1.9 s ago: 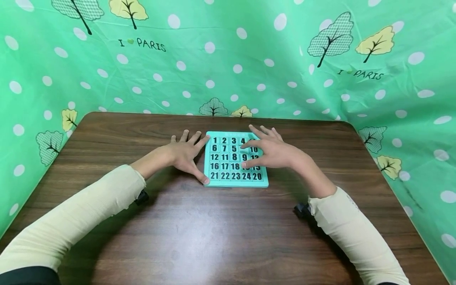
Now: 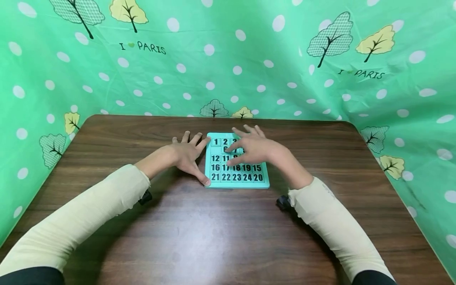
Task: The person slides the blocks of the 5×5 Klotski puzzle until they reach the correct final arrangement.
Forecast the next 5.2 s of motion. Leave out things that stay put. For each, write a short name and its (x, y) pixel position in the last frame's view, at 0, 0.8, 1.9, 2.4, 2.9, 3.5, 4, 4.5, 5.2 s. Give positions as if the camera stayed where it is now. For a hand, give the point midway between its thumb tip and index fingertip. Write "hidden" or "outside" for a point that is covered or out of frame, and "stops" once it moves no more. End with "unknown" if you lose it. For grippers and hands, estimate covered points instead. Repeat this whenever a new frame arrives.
turquoise tile number 10: (254, 150) (254, 150) (254, 150) (254, 150) (245, 150) stops
right hand: (231, 159) (234, 152) (245, 154) (254, 155) (257, 161) (263, 158) (262, 141) (261, 141) (264, 149)

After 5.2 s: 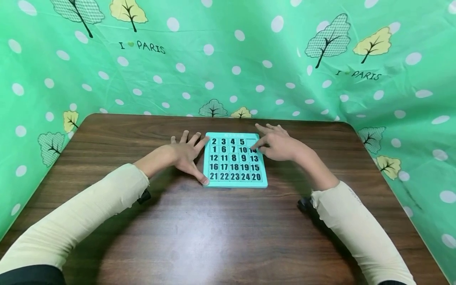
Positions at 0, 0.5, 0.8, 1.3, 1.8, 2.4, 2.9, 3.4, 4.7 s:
turquoise tile number 3: (223, 142) (223, 142) (223, 142) (223, 142) (233, 141) stops
turquoise tile number 4: (232, 142) (232, 142) (233, 142) (242, 141) stops
turquoise tile number 5: (242, 142) (252, 142) hidden hidden hidden hidden hidden hidden hidden
turquoise tile number 6: (223, 149) (223, 149) (223, 149) (223, 149) (223, 149) (223, 149) (223, 149) (215, 149) (214, 149)
right hand: (262, 148) (264, 144) (245, 144) (246, 142) (239, 142) (232, 150) (236, 142) (232, 153) (246, 155)

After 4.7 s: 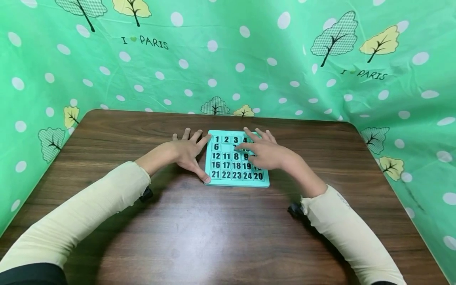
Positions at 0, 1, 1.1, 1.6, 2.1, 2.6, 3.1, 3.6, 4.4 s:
turquoise tile number 7: (236, 147) (226, 147) (226, 147) (226, 147) (226, 147) (226, 156) stops
turquoise tile number 8: (236, 156) (236, 156) (236, 156) (236, 156) (236, 156) (236, 156) (227, 147) stops
turquoise tile number 10: (246, 148) (246, 148) (246, 148) hidden hidden hidden hidden (238, 148) (238, 155)
turquoise tile number 11: (227, 156) (227, 156) (227, 156) (227, 156) (236, 156) (236, 156) (237, 156) (237, 156) (247, 157)
right hand: (248, 154) (261, 152) (259, 153) (249, 152) (248, 158) (242, 158) (247, 152) (253, 155) (260, 159)

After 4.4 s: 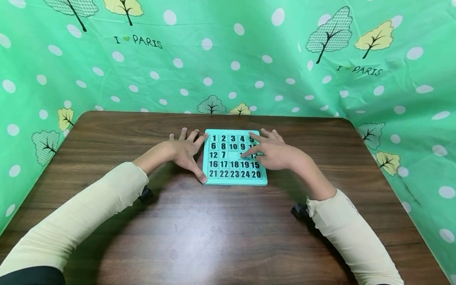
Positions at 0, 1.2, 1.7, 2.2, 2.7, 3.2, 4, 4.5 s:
turquoise tile number 8: (223, 146) (223, 146) (223, 146) (223, 146) (223, 146) (234, 147) (227, 147) (227, 147)
turquoise tile number 9: (243, 146) (243, 146) (243, 146) (233, 148) (244, 147) (243, 147) (243, 147) hidden
right hand: (257, 157) (258, 157) (255, 149) (243, 149) (253, 149) (247, 148) (263, 149) (244, 155)

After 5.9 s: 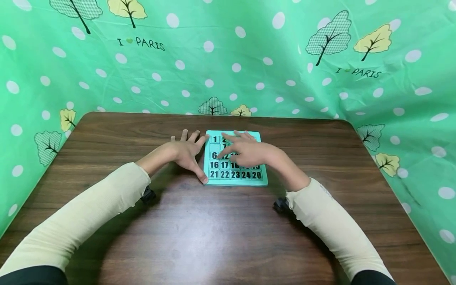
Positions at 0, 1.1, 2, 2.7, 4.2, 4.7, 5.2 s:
turquoise tile number 9: hidden (244, 148) (234, 148) (235, 154) stops
turquoise tile number 10: (235, 156) (235, 156) (236, 156) (246, 152) (246, 152) (254, 148) (254, 149)
right hand: (233, 155) (254, 149) (255, 159) (251, 156) (267, 154) (266, 151) (258, 151)

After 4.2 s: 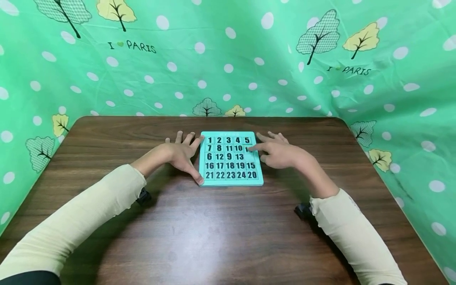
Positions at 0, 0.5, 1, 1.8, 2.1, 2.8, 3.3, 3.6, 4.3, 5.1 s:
turquoise tile number 10: (239, 148) (248, 148) (248, 148) (248, 148) (248, 148) (243, 148) (239, 148) (239, 148) (237, 148) hidden
turquoise tile number 11: (229, 148) (229, 148) (238, 148) (239, 148) (239, 148) (239, 156) stops
turquoise tile number 13: (239, 157) (239, 157) (239, 157) (238, 156) (229, 157) stops
right hand: (261, 153) (261, 151) (252, 150) (254, 160) (249, 153) (262, 153) (266, 157) (264, 160) (252, 152) (219, 150)

